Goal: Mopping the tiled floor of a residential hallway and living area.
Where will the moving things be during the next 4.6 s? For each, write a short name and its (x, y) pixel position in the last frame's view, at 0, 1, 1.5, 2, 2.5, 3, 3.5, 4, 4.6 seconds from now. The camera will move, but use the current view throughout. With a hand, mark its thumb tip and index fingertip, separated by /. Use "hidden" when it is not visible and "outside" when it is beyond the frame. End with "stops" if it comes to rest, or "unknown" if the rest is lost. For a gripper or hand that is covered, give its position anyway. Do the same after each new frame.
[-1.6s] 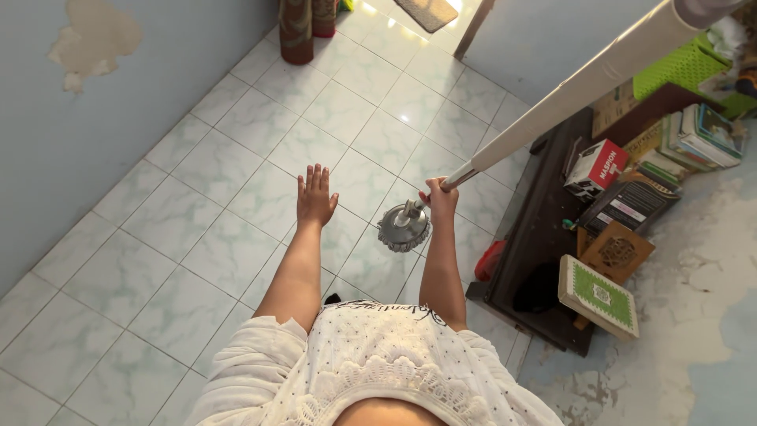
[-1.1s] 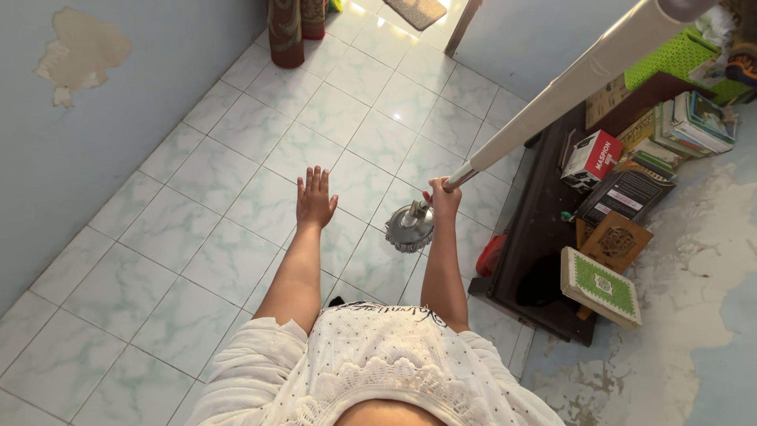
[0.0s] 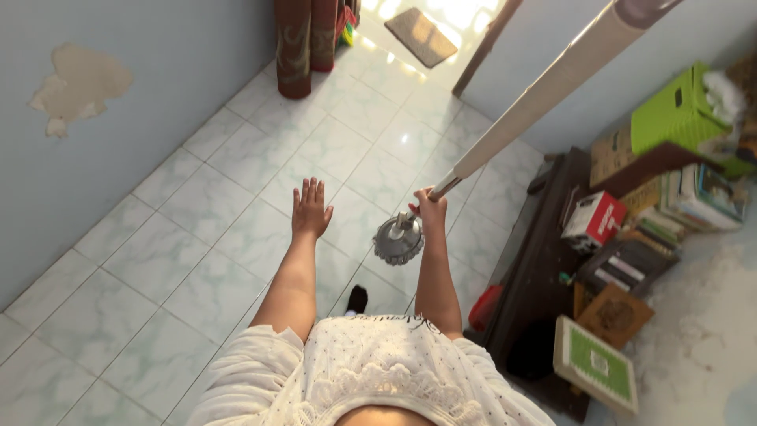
spin mop with beige handle: (467, 166) (474, 125) (470, 123) (449, 102) (417, 67) (414, 49) (411, 39) (417, 27) outside
left hand: (333, 204)/(321, 177) (350, 171)/(338, 145) (350, 170)/(339, 144) (333, 152)/(321, 126) (304, 106)/(294, 78) (302, 91)/(292, 65) (300, 84)/(290, 58) (305, 75)/(296, 49) (325, 23)/outside
right hand: (417, 190)/(419, 193) (428, 153)/(431, 155) (425, 151)/(429, 154) (405, 133)/(409, 135) (370, 92)/(373, 96) (366, 72)/(369, 75) (366, 64)/(368, 67) (373, 48)/(374, 51) outside

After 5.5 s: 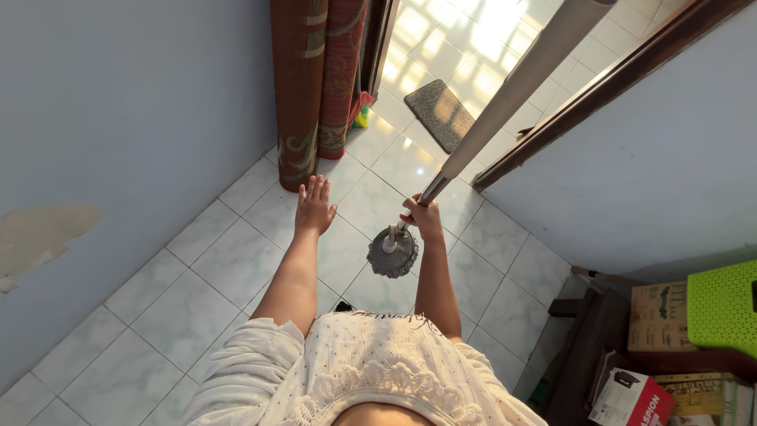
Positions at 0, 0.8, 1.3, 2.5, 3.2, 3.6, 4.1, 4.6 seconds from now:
spin mop with beige handle: (453, 166) (447, 128) (459, 98) (449, 81) (463, 51) (479, 14) (483, 10) (488, 13)
left hand: (336, 205)/(326, 177) (342, 154)/(335, 125) (349, 112)/(346, 84) (342, 98)/(338, 72) (360, 75)/(357, 50) (377, 50)/(373, 25) (384, 45)/(379, 20) (391, 46)/(387, 23)
right hand: (405, 200)/(407, 204) (400, 160)/(405, 162) (404, 116)/(406, 119) (400, 97)/(401, 100) (417, 70)/(417, 73) (435, 38)/(437, 41) (442, 34)/(443, 37) (445, 39)/(448, 42)

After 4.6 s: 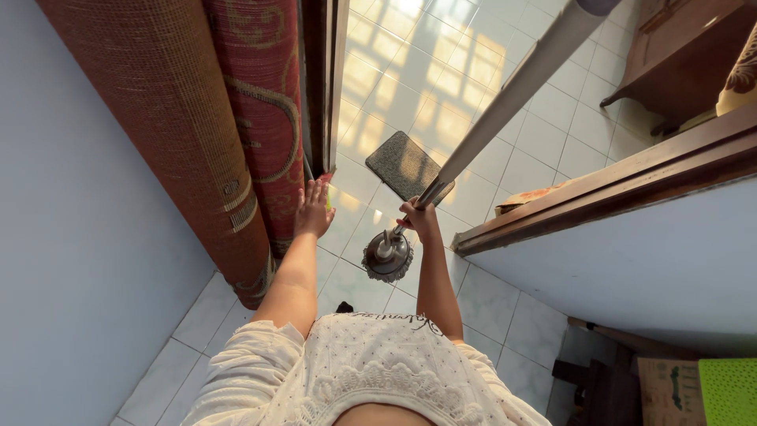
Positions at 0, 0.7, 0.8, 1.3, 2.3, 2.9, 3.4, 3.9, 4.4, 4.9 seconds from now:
spin mop with beige handle: (450, 172) (462, 178) (465, 172) (475, 134) (475, 121) (477, 105) (489, 43) (489, 16) (480, 14) (477, 14)
left hand: (335, 206)/(325, 179) (346, 203)/(338, 176) (348, 195)/(342, 168) (363, 139)/(362, 112) (358, 122)/(359, 98) (357, 113)/(358, 90) (385, 64)/(385, 40) (384, 52)/(379, 30) (380, 55)/(375, 32) (379, 55)/(373, 33)
right hand: (401, 205)/(405, 208) (414, 204)/(416, 207) (416, 197)/(418, 202) (424, 152)/(422, 156) (424, 133)/(425, 136) (430, 115)/(429, 118) (443, 67)/(443, 70) (447, 47)/(449, 50) (440, 49)/(443, 52) (438, 48)/(440, 51)

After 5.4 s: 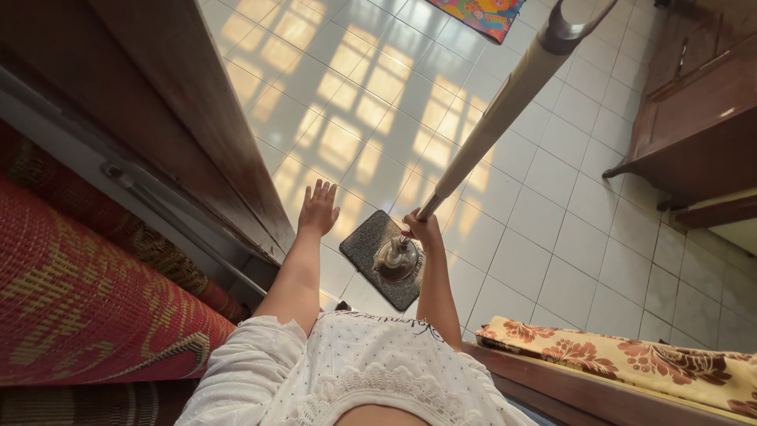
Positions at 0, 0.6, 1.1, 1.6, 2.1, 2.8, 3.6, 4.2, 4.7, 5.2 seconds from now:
spin mop with beige handle: (447, 186) (452, 183) (457, 174) (457, 163) (470, 141) (471, 123) (496, 126) (505, 145) (513, 180) (509, 189)
left hand: (339, 208)/(334, 183) (345, 194)/(344, 169) (347, 175)/(348, 150) (340, 163)/(342, 138) (354, 143)/(354, 118) (362, 136)/(360, 113) (387, 129)/(389, 107) (420, 114)/(431, 98) (441, 128)/(458, 117) (445, 134)/(463, 124)
right hand: (404, 216)/(408, 219) (405, 211)/(408, 215) (407, 194)/(410, 197) (409, 179)/(409, 182) (419, 161)/(421, 164) (429, 144)/(432, 146) (444, 142)/(447, 145) (460, 141)/(462, 144) (469, 158)/(469, 163) (471, 168)/(470, 172)

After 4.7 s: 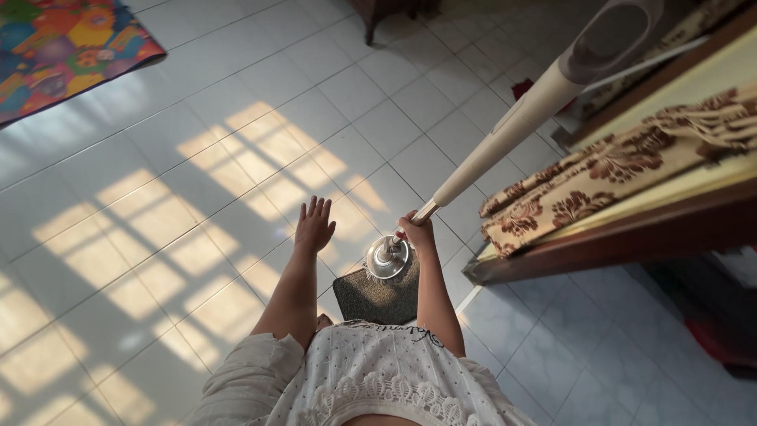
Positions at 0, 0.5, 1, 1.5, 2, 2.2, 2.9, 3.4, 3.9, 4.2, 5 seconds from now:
spin mop with beige handle: (447, 193) (457, 203) (439, 195) (410, 180) (365, 133) (341, 105) (278, 56) (263, 55) (250, 57) (240, 59) (165, 43)
left hand: (335, 222)/(329, 198) (344, 221)/(339, 197) (323, 220)/(315, 196) (292, 219)/(281, 195) (260, 199)/(245, 178) (248, 178)/(231, 157) (215, 156)/(190, 141) (210, 161)/(184, 148) (205, 163)/(177, 150) (198, 166)/(170, 155) (120, 153)/(88, 140)
right hand: (398, 219)/(405, 223) (411, 223)/(417, 228) (392, 216)/(397, 220) (364, 200)/(371, 204) (328, 168)/(333, 169) (310, 147)/(316, 147) (265, 108)/(270, 107) (255, 107)/(260, 106) (247, 109)/(252, 108) (238, 108)/(242, 107) (162, 98)/(166, 97)

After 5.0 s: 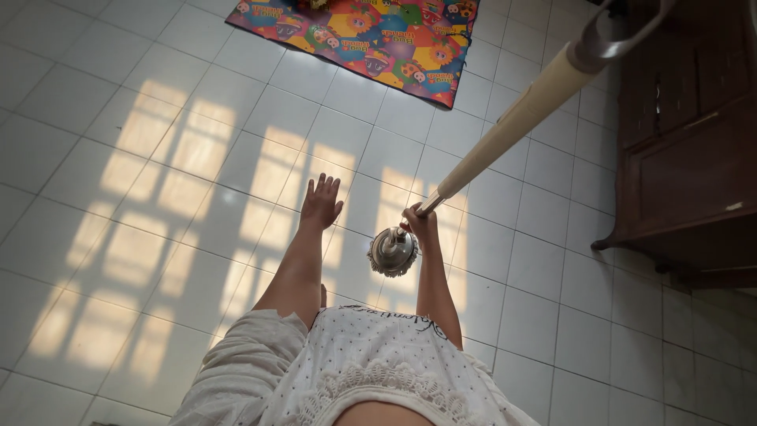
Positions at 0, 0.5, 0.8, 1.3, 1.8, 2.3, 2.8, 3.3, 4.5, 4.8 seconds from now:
spin mop with beige handle: (451, 186) (438, 162) (432, 155) (418, 143) (402, 121) (355, 44) (312, 5) (294, 4) outside outside
left hand: (342, 200)/(337, 176) (332, 179)/(328, 154) (323, 175)/(318, 150) (308, 171)/(301, 147) (288, 162)/(278, 138) (263, 117)/(246, 95) (246, 98)/(224, 81) (236, 102)/(211, 87) (206, 91)/(180, 78) (173, 75)/(147, 60)
right hand: (404, 210)/(407, 212) (391, 180)/(393, 184) (384, 172)/(386, 175) (369, 160)/(371, 166) (352, 136)/(356, 141) (319, 82)/(322, 86) (293, 56)/(298, 57) (279, 57)/(284, 58) (248, 46)/(254, 46) (217, 29)/(222, 30)

